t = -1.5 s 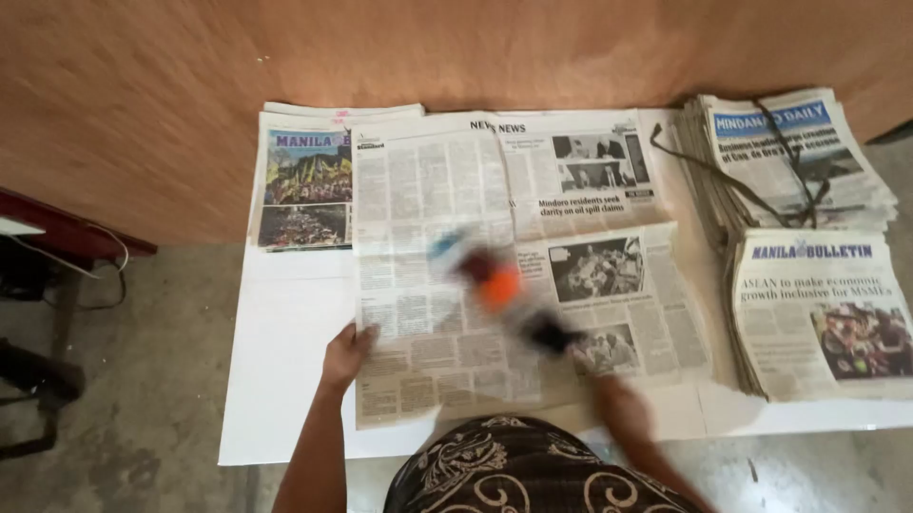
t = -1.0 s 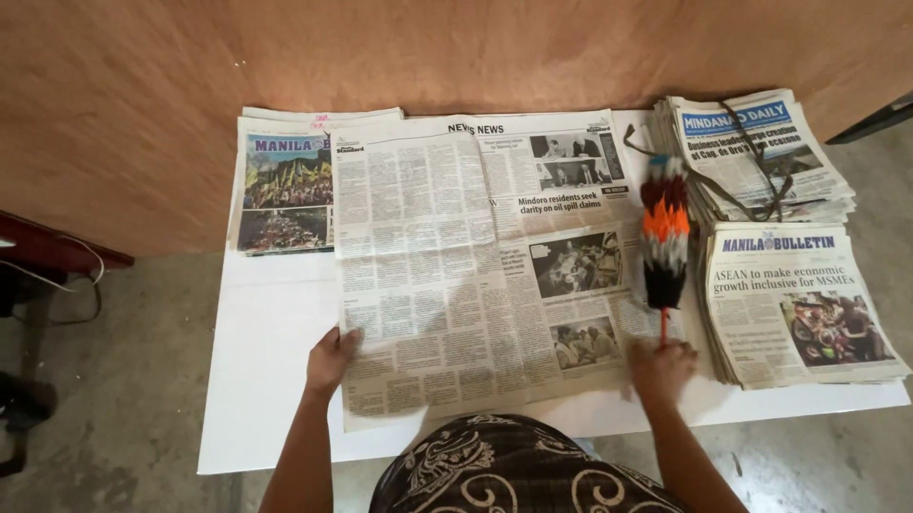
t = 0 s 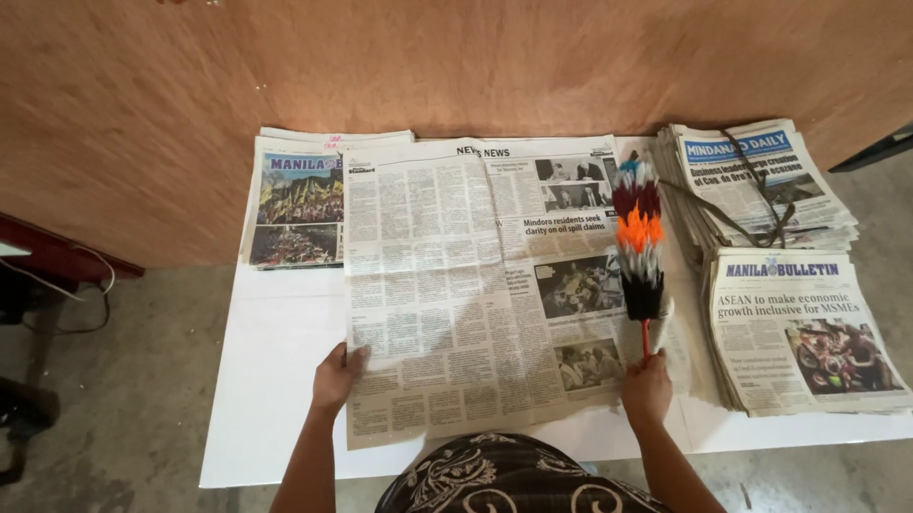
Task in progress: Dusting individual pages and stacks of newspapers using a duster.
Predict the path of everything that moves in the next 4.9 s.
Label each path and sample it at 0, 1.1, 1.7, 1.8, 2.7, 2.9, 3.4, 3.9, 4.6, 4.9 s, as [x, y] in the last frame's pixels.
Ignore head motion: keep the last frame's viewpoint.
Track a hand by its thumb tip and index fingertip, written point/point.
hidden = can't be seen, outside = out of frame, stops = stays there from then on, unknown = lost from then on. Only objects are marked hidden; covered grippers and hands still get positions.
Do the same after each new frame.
multicolored feather duster: [641, 259] [381, 279] [602, 239] [565, 228] [538, 226] [447, 278] [492, 277] [604, 247] [667, 273] [644, 248]
left hand: [364, 351]/[356, 345] [374, 348]/[377, 341] [374, 338]/[360, 344] [373, 342]/[362, 346] [358, 353]/[343, 337] [362, 354]/[338, 318] [356, 351]/[361, 329] [357, 351]/[361, 342] stops
right hand: [638, 369]/[645, 366] [447, 375]/[433, 343] [599, 332]/[605, 317] [574, 338]/[574, 308] [582, 346]/[575, 340] [550, 354]/[531, 334] [577, 362]/[574, 386] [633, 356]/[635, 326] [663, 385]/[673, 362] [628, 366]/[624, 387]

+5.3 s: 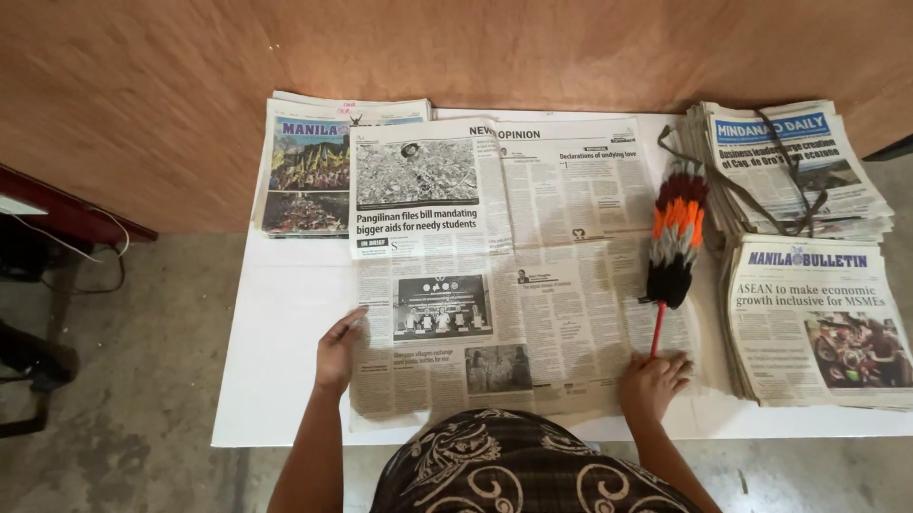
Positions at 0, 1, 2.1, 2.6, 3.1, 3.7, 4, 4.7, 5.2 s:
multicolored feather duster: [673, 249] [697, 243] [387, 254] [391, 275] [652, 209] [505, 275] [584, 255] [617, 230] [523, 194]
left hand: [356, 331]/[365, 314] [358, 330]/[368, 312] [396, 321]/[366, 313] [358, 309]/[360, 316] [349, 304]/[358, 317] [347, 305]/[353, 309] [346, 302]/[352, 308] [360, 308]/[352, 307] [360, 312]/[346, 299]
right hand: [636, 356]/[649, 371] [662, 359]/[674, 352] [496, 360]/[474, 379] [492, 334]/[516, 327] [643, 316]/[650, 289] [594, 363]/[594, 350] [624, 372]/[623, 378] [629, 356]/[624, 347] [593, 305]/[586, 302]

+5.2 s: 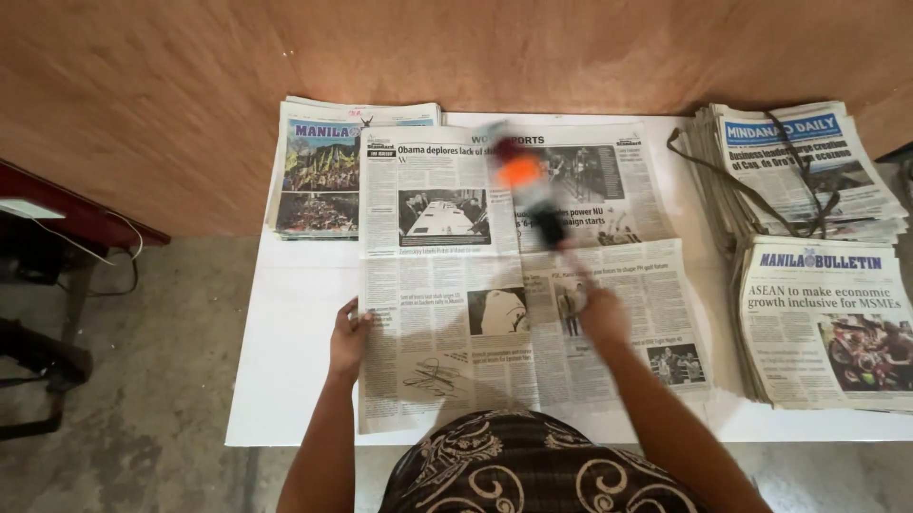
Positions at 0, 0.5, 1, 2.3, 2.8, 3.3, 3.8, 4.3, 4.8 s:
multicolored feather duster: [532, 197] [466, 332] [700, 249] [472, 200] [487, 200] [492, 231] [447, 246] [626, 208] [444, 287]
left hand: [370, 315]/[356, 302] [367, 313]/[363, 303] [369, 312]/[362, 303] [387, 320]/[392, 312] [387, 306]/[378, 312] [382, 304]/[365, 295] [380, 311]/[382, 315] [382, 311]/[380, 315] [369, 313]/[357, 303]
right hand: [603, 308]/[596, 305] [599, 387]/[579, 358] [679, 355]/[689, 371] [515, 351]/[514, 332] [538, 334]/[524, 325] [538, 353]/[533, 327] [539, 357]/[532, 327] [636, 322]/[635, 293] [553, 354]/[532, 330]

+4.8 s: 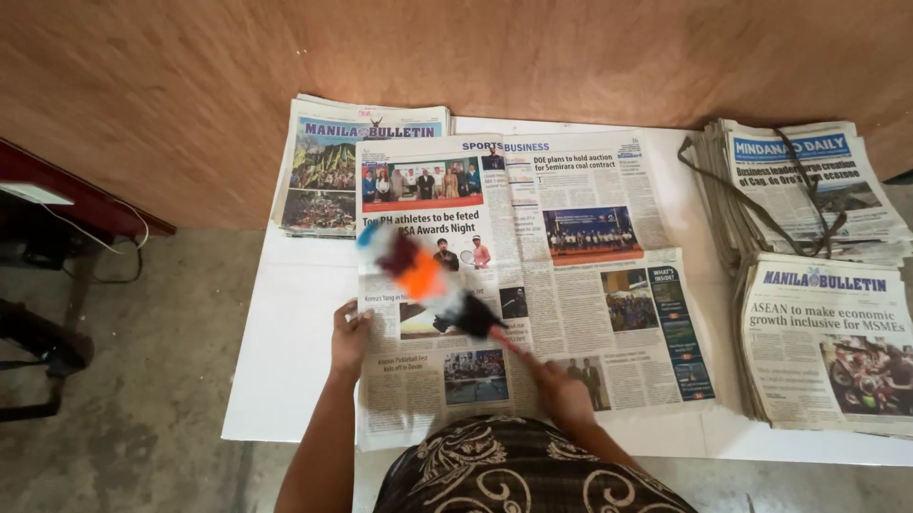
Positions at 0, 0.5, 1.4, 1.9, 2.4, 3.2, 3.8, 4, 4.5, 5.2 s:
multicolored feather duster: [442, 292] [668, 256] [692, 247] [667, 248] [679, 237] [478, 239] [519, 263] [466, 325] [553, 197] [668, 218]
open newspaper: [522, 279] [520, 279] [528, 266] [529, 264] [531, 264] [555, 275] [528, 274] stops
left hand: [367, 315]/[356, 305] [368, 313]/[364, 307] [382, 298]/[376, 293] [442, 354]/[429, 312] [479, 396]/[461, 336] [511, 311]/[498, 299] [379, 341]/[374, 342] [376, 342]/[372, 338] [378, 346]/[379, 344] [369, 344]/[368, 349]
right hand: [549, 364]/[529, 339] [674, 382]/[677, 351] [680, 368]/[695, 375] [643, 367]/[686, 367] [644, 361]/[675, 357] [558, 374]/[558, 337] [596, 369]/[589, 351] [583, 370]/[566, 348] [595, 303]/[585, 281] [678, 335]/[687, 303]

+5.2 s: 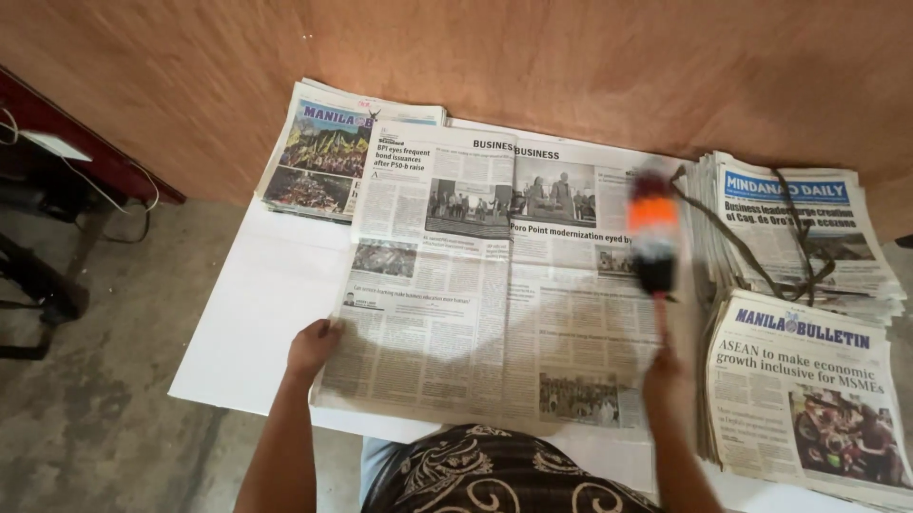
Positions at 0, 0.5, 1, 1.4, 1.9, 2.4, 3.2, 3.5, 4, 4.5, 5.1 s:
multicolored feather duster: [653, 239] [570, 268] [441, 366] [682, 277] [651, 255] [699, 216] [549, 193] [549, 192] [531, 203] [591, 226] [582, 250]
open newspaper: [509, 275] [505, 269] [506, 273] [504, 271] [503, 269] [504, 278] [496, 274] [494, 270] [492, 275] [484, 285] [478, 281]
left hand: [338, 325]/[337, 331] [332, 324]/[333, 324] [333, 324]/[332, 325] [329, 325]/[329, 327] [330, 322]/[330, 325] [470, 370]/[491, 349] [535, 345]/[533, 342] [527, 353]/[530, 352] [527, 377]/[510, 373] [444, 329]/[428, 326] [303, 340]/[294, 353]
right hand: [650, 360]/[663, 328] [632, 379]/[627, 354] [566, 409]/[547, 389] [668, 389]/[689, 374] [616, 391]/[634, 383] [618, 352]/[642, 336] [527, 368]/[556, 380] [533, 370]/[556, 381] [525, 373]/[554, 356] [620, 348]/[632, 361] [593, 353]/[578, 369]

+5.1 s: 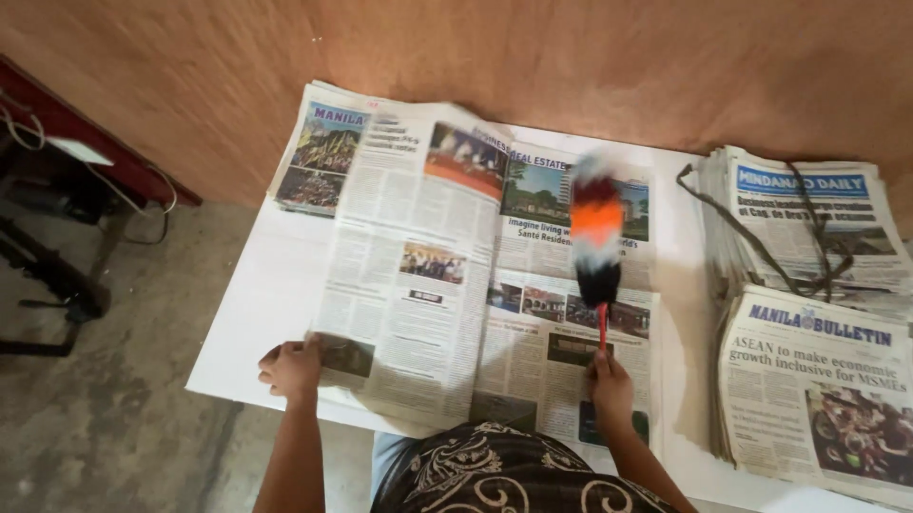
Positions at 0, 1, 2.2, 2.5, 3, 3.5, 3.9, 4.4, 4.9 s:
multicolored feather duster: [596, 248] [565, 247] [447, 349] [639, 301] [492, 344] [667, 303] [648, 268] [729, 195] [688, 166]
open newspaper: [491, 278] [513, 274] [518, 274] [520, 273] [511, 278] [518, 278] [522, 269] [514, 265] [522, 268]
left hand: [319, 335]/[310, 347] [345, 341]/[336, 344] [339, 338]/[337, 332] [338, 337]/[337, 335] [332, 337]/[331, 341] [335, 337]/[332, 334] [351, 350]/[346, 328] [490, 312]/[496, 289] [591, 309]/[582, 276]
right hand: [607, 352]/[591, 368] [627, 362]/[623, 339] [572, 421]/[562, 389] [678, 432]/[679, 400] [589, 461]/[581, 426] [652, 420]/[673, 436] [675, 390]/[678, 399] [619, 334]/[648, 351] [592, 332]/[620, 351]

